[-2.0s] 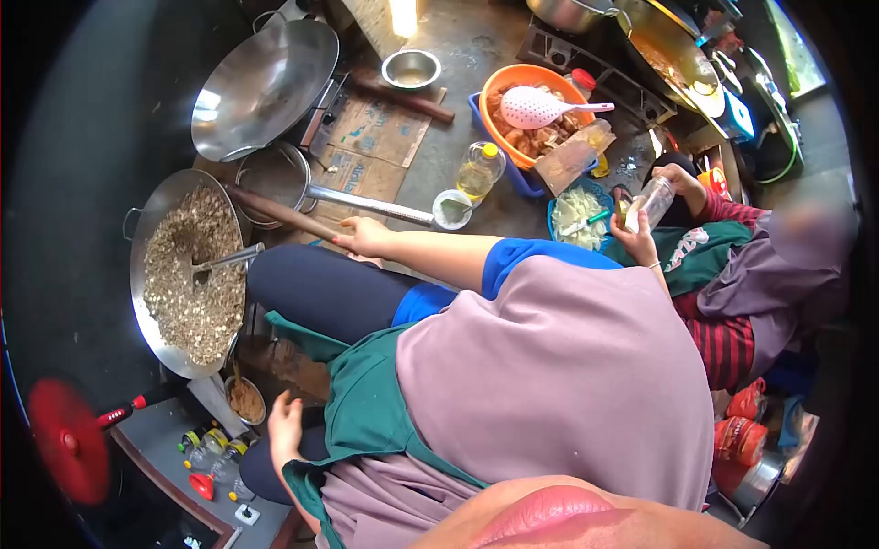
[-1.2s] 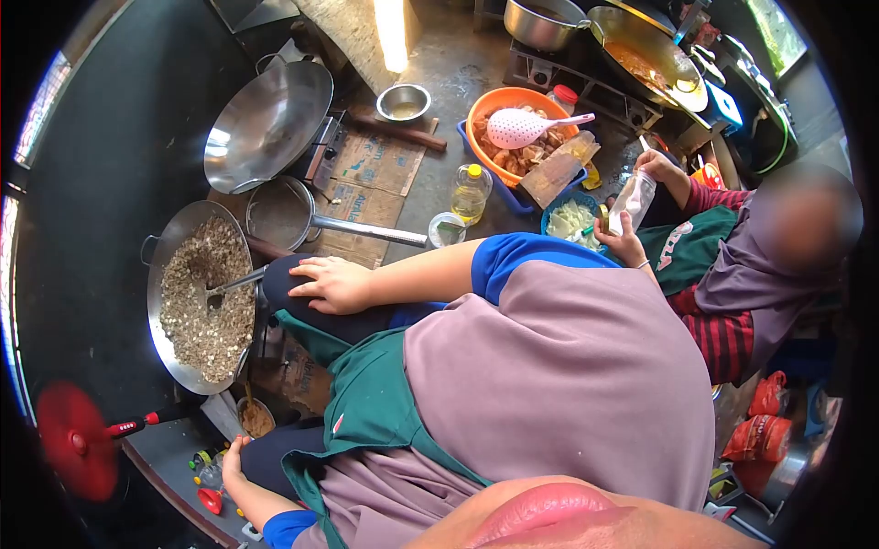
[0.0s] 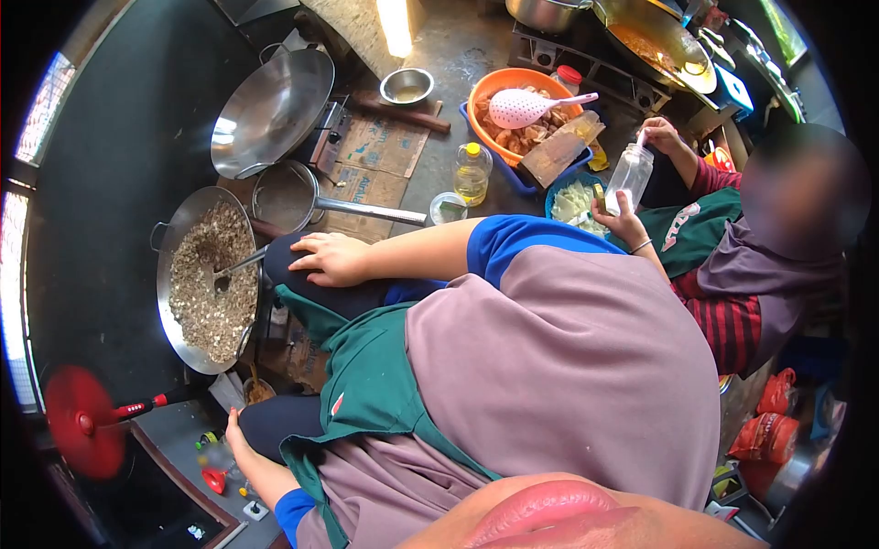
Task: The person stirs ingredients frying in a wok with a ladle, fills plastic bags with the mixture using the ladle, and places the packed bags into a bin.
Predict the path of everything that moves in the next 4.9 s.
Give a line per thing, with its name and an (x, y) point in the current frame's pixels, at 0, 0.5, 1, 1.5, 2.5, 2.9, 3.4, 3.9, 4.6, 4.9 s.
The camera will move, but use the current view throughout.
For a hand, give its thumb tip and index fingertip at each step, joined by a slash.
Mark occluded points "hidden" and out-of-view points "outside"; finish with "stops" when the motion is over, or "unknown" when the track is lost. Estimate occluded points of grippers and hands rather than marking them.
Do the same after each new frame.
long metal ladle: (240, 265) (240, 265) (240, 265) (240, 265) (231, 278) (235, 262) (233, 261) (229, 268) (241, 272) (220, 284)
left hand: (234, 408)/(247, 409) (232, 405)/(245, 406) (231, 406)/(244, 409) (231, 413)/(246, 414) (253, 483)/(260, 485) (284, 523)/(281, 527) (293, 537)/(291, 539) (289, 530)/(285, 531) (286, 528)/(282, 529) (276, 520)/(272, 521)

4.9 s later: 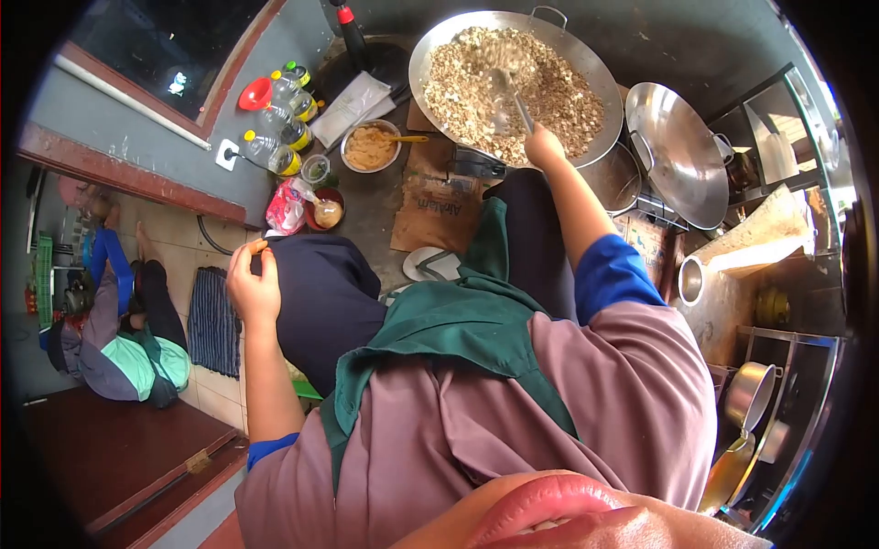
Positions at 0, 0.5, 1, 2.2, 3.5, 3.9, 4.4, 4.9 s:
long metal ladle: (516, 102) (541, 150) (537, 108) (542, 101) (520, 91) (514, 100) (527, 123) (534, 144)
left hand: (266, 253)/(260, 245) (262, 255)/(258, 247) (269, 248)/(264, 240) (269, 249)/(265, 241) (270, 243)/(267, 237) (269, 245)/(264, 239) (273, 241)/(268, 236) (329, 193)/(315, 196)
right hand: (532, 137)/(534, 129) (561, 155)/(551, 158) (554, 128)/(550, 132) (551, 118)/(548, 121) (530, 105)/(528, 107) (542, 149)/(543, 134) (553, 162)/(553, 160) (577, 216)/(574, 215)

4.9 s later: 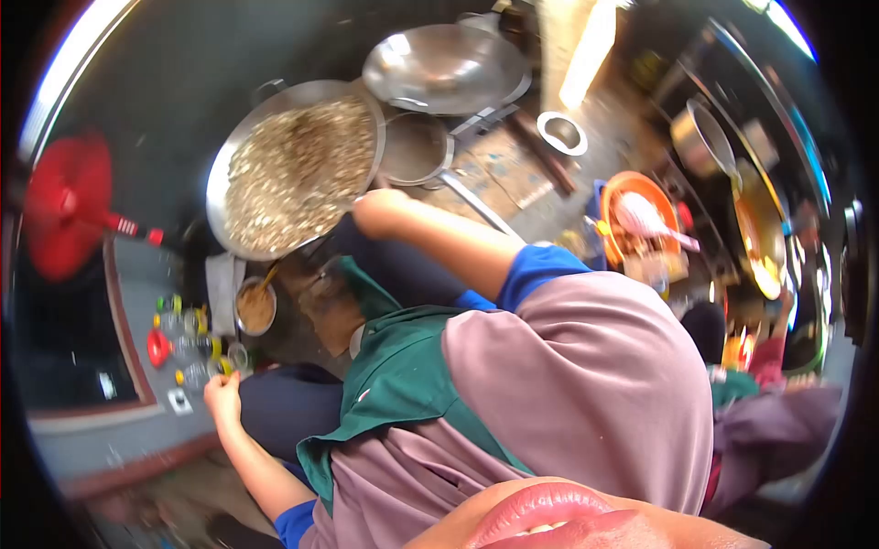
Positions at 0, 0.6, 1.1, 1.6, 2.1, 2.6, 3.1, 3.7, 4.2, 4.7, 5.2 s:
long metal ladle: (319, 202) (338, 220) (340, 222) (316, 216) (304, 167) (349, 188) (332, 183) stops
left hand: (234, 374)/(230, 384) (252, 313)/(245, 332) (249, 316)/(244, 335) (246, 338)/(238, 351) (254, 411)/(242, 406) (249, 452)/(240, 449) (246, 449)/(238, 445) (244, 440)/(238, 434) (237, 433)/(233, 427) (238, 432)/(231, 425) (239, 440)/(235, 434)
right hand: (373, 224)/(374, 223) (397, 248)/(389, 238) (401, 253)/(392, 242) (384, 246)/(376, 229) (332, 186)/(334, 184) (392, 198)/(374, 188) (388, 226)/(380, 226) (403, 270)/(406, 267) (360, 252)/(364, 248) (349, 253)/(356, 248) (345, 249)/(352, 246)

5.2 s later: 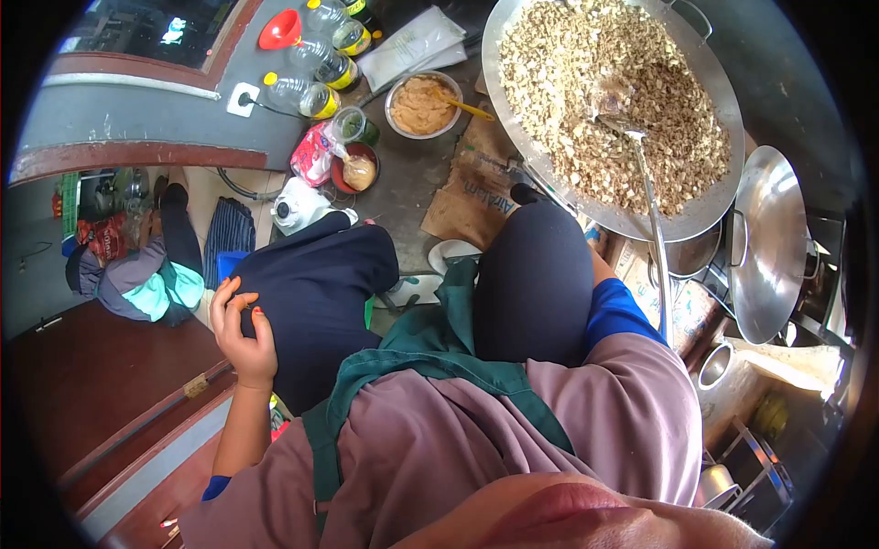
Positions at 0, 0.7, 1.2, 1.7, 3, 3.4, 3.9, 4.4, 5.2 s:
pack of plastic bags: (409, 47) (409, 47) (409, 47) (409, 47) (409, 47) (406, 51) (398, 46) (347, 26) (319, 371)
left hand: (251, 314)/(252, 301) (254, 317)/(251, 305) (259, 341)/(251, 334) (259, 373)/(248, 360) (249, 274)/(245, 257) (248, 269)/(241, 254) (246, 271)/(239, 258) (235, 282)/(226, 262) (317, 377)/(302, 343)
right hand: (553, 196)/(558, 198) (570, 192)/(561, 192) (604, 235)/(579, 221) (624, 357)/(599, 323) (441, 68)/(439, 66) (429, 66)/(437, 63) (407, 50)/(410, 49) (357, 2)/outside (439, 357)/(421, 329)

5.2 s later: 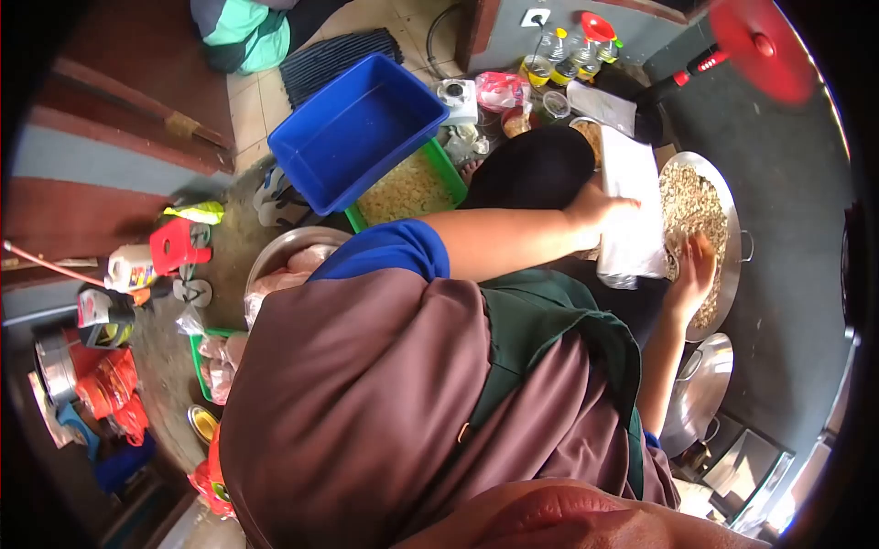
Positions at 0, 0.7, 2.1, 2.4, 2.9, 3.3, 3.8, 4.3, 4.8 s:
pack of plastic bags: (630, 206) (632, 223) (610, 237) (614, 270) (598, 242) (616, 233) stops
clear plastic bag: hidden hidden hidden hidden (635, 374) (682, 357) (647, 355) (641, 349) (640, 350)
blue plastic bin: (357, 133) (357, 133) (357, 133) (357, 133) (357, 133) (357, 133) (358, 129) (406, 108) (502, 80)
left hand: (638, 208)/(639, 185) (629, 249)/(645, 219) (624, 247)/(617, 174) (626, 274)/(638, 231) (610, 220)/(610, 208) (628, 200)/(646, 167) (320, 175)/(292, 182) (356, 152)/(344, 142) (447, 99)/(432, 83)
right hand: (687, 252)/(697, 234) (644, 251)/(650, 236) (596, 277)/(597, 275) (610, 333)/(608, 330) (712, 409)/(700, 408) (716, 338)/(699, 342) (698, 323)/(684, 328) (692, 323)/(678, 329) (688, 318)/(675, 322)

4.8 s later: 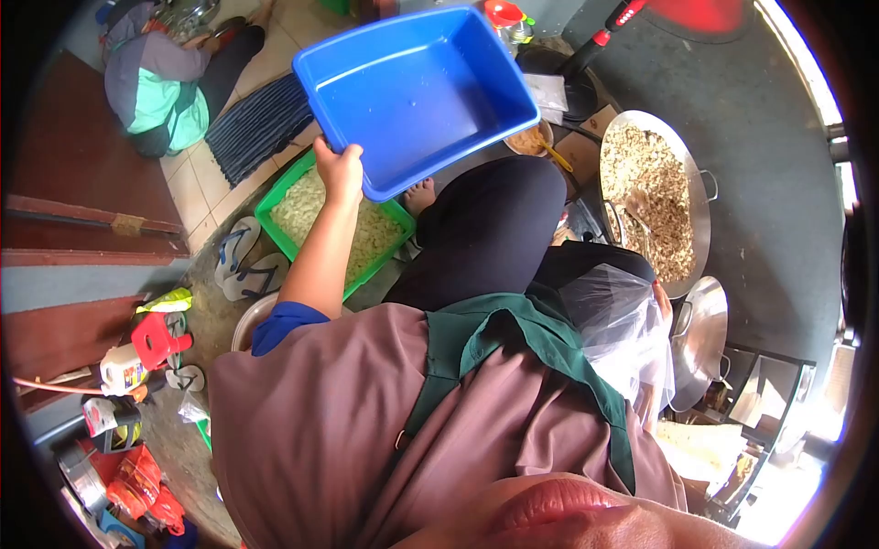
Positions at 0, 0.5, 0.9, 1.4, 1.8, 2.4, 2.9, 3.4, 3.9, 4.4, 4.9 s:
clear plastic bag: (621, 334) (621, 309) (672, 321) (672, 333) (673, 314) (673, 315) (652, 289) (515, 262) (584, 276) (617, 265) (656, 269)
blue plastic bin: (415, 99) (624, 121) (671, 195) (673, 207) (658, 195) (653, 197) (651, 151) (385, 87) (334, 224) (384, 227) (384, 227)
green tray of chopped vegetables: (334, 222) (334, 222) (334, 222) (333, 218) (322, 205) (215, 248) (207, 270) (221, 274) stops
left hand: (358, 144)/(339, 131) (509, 161)/(492, 135) (375, 203)/(361, 194) (312, 259)/(304, 260) (305, 235)/(301, 230) (223, 273)/(224, 278) (231, 215)/(224, 219) (314, 212)/(317, 197) (347, 263)/(355, 263) (449, 227)/(443, 239) (681, 296)/(693, 264)
right hand: (663, 289)/(650, 296) (620, 243)/(608, 246) (442, 181)/(436, 186) (426, 175)/(417, 176) (448, 181)/(440, 184) (512, 205)/(504, 207) (666, 237)/(656, 233) (504, 162)/(504, 147) (621, 246)/(624, 227) (671, 259)/(667, 227) (701, 276)/(706, 249)

